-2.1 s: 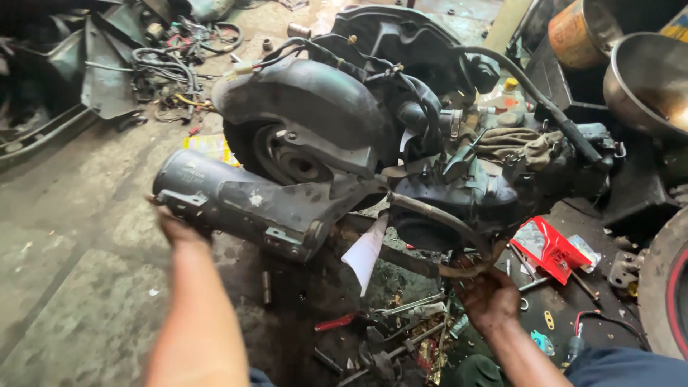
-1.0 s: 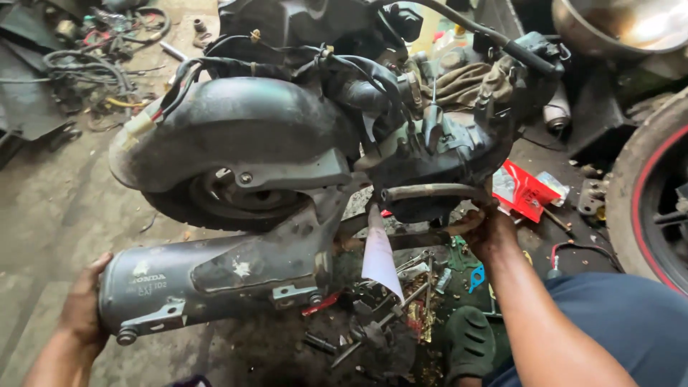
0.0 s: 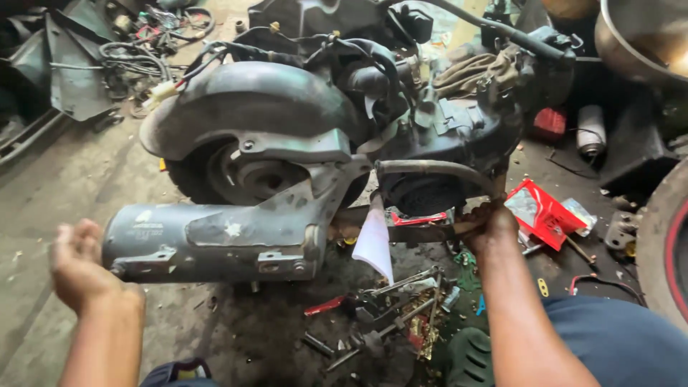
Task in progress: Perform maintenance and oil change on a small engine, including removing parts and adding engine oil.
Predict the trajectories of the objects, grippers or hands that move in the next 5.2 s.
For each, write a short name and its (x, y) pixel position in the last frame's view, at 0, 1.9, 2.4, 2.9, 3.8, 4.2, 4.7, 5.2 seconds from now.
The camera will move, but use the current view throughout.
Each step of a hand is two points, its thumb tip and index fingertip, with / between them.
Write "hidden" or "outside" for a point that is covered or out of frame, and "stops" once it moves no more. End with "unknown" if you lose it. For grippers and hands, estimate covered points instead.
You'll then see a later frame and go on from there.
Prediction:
scooter engine assembly with muffler and wheel: (360, 134) hidden hidden hidden (352, 155) stops
white paper funnel: (374, 241) (374, 241) (374, 241) (374, 241) (358, 294) (372, 257) (387, 264) (412, 327)
right hand: (505, 195)/(492, 206) (475, 264)/(466, 250) (465, 273)/(456, 265) (472, 265)/(467, 261) (363, 279)/(337, 257) (344, 254)/(361, 235) (351, 263)/(372, 243) (334, 353)/(374, 308)

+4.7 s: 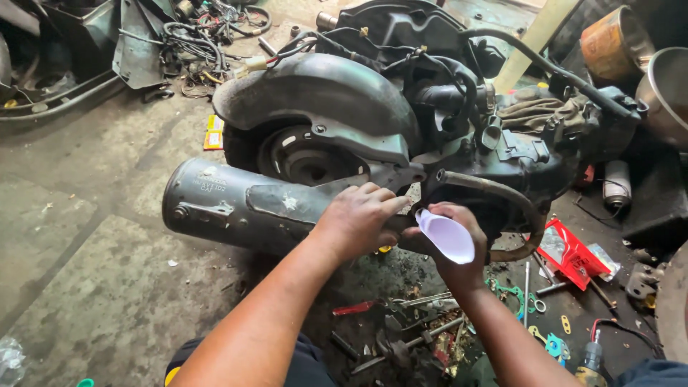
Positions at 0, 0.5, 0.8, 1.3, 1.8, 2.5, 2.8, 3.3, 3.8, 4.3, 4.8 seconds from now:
white paper funnel: (446, 235) (471, 276) (525, 312) (488, 273) (455, 288) (487, 339) (478, 332) (483, 329) (447, 329) (461, 334) (486, 322)
left hand: (391, 244)/(408, 197) (415, 247)/(430, 232) (439, 276)/(454, 259) (437, 283)/(439, 270) (388, 253)/(391, 250) (516, 317)/(509, 299) (544, 337)/(535, 328) (549, 362)/(492, 350) (528, 353)/(524, 310) (541, 367)/(522, 338) (545, 362)/(538, 334)
right hand: (410, 232)/(434, 214) (420, 286)/(469, 244) (488, 350)/(513, 285) (562, 293)/(553, 284) (512, 350)/(526, 352) (501, 371)/(472, 333) (487, 366)/(482, 340) (544, 348)/(535, 328) (519, 371)/(521, 345) (537, 359)/(533, 341) (533, 339)/(531, 325)

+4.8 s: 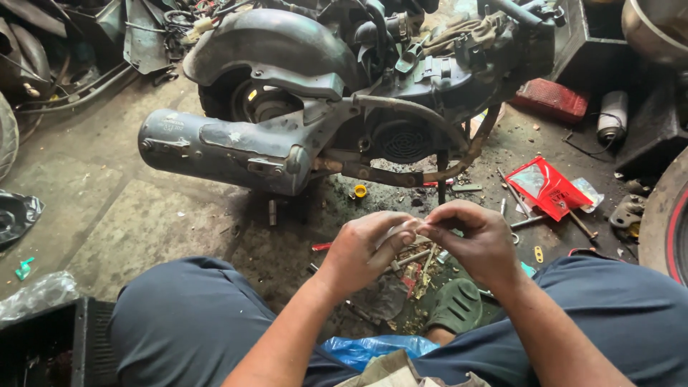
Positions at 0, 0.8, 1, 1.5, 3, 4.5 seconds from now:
white paper funnel: (403, 230) (400, 231) (401, 234) (371, 279) (407, 259) (391, 239)
left hand: (412, 237)/(412, 219) (418, 232)/(414, 214) (420, 229)/(418, 213) (402, 216)/(413, 219) (406, 260)/(407, 258) (430, 248)/(406, 245)
right hand: (428, 234)/(428, 222) (428, 229)/(427, 220) (426, 228)/(426, 220) (445, 209)/(452, 200) (419, 265)/(423, 257) (400, 276)/(387, 249)

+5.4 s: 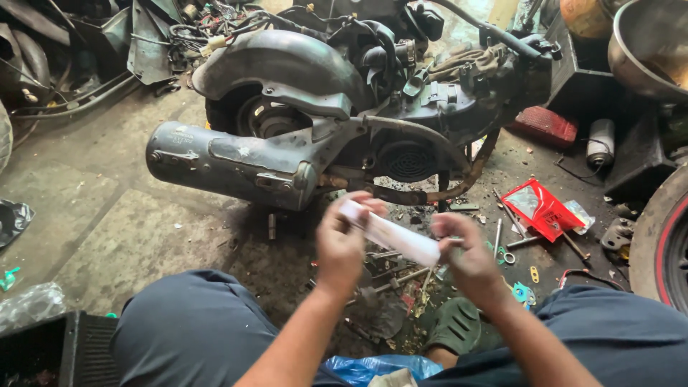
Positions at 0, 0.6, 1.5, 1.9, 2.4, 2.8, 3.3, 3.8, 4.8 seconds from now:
white paper funnel: (392, 233) (387, 232) (394, 242) (390, 231) (418, 264) (424, 262) (382, 235) (362, 212) (371, 190)
left hand: (366, 210)/(368, 198) (337, 207)/(349, 206) (338, 211)/(352, 209) (331, 204)/(345, 199) (419, 247)/(425, 239) (424, 245)/(433, 233) (391, 195)/(377, 193) (375, 184)/(372, 180) (382, 215)/(362, 151)
right hand: (435, 246)/(434, 222) (419, 248)/(411, 244) (412, 272)/(420, 273) (445, 252)/(437, 248) (408, 288)/(404, 258) (413, 276)/(412, 243) (380, 207)/(369, 211) (373, 193)/(358, 192) (394, 185)/(369, 187)

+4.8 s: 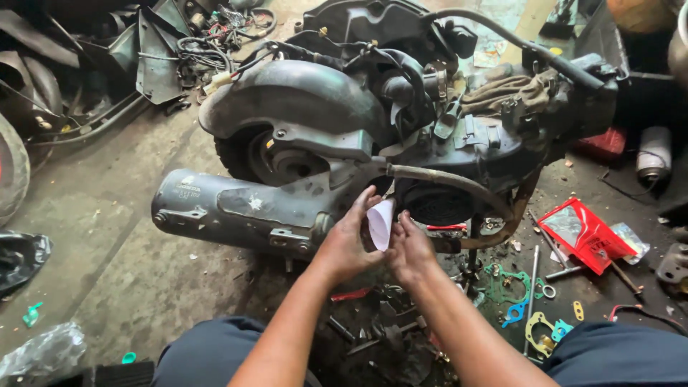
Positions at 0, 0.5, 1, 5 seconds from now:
white paper funnel: (381, 224) (361, 240) (356, 244) (359, 247)
left hand: (393, 260)/(368, 185) (391, 251)/(375, 198) (379, 242)/(403, 205) (204, 339)/(200, 328)
right hand: (407, 212)/(378, 214) (406, 221)/(394, 227) (438, 244)/(432, 246) unknown

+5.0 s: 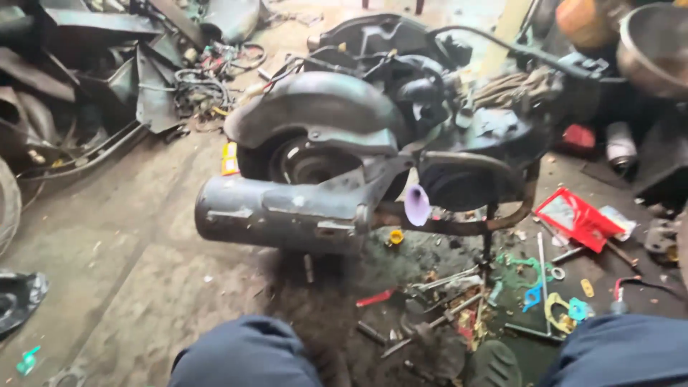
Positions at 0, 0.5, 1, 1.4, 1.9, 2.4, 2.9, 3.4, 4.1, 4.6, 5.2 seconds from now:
dark red oil bottle with yellow label: hidden (207, 315) (333, 247) (465, 331) (463, 289) (478, 321) (451, 296) (436, 304) (440, 335) (408, 283) (374, 256)
yellow bottle cap: hidden (182, 323) (173, 218) (441, 283) (377, 237) (392, 256) (373, 221) (374, 204) hidden hidden hidden
left hand: (240, 335)/(234, 325) (201, 327)/(182, 323) (258, 258)/(241, 231) (513, 314)/(486, 286) (408, 208)/(408, 227) (435, 291)/(422, 267) (400, 197)/(406, 203) (408, 185)/(411, 187) (463, 316)/(426, 252) (430, 323)/(390, 222) (393, 282)/(363, 220)

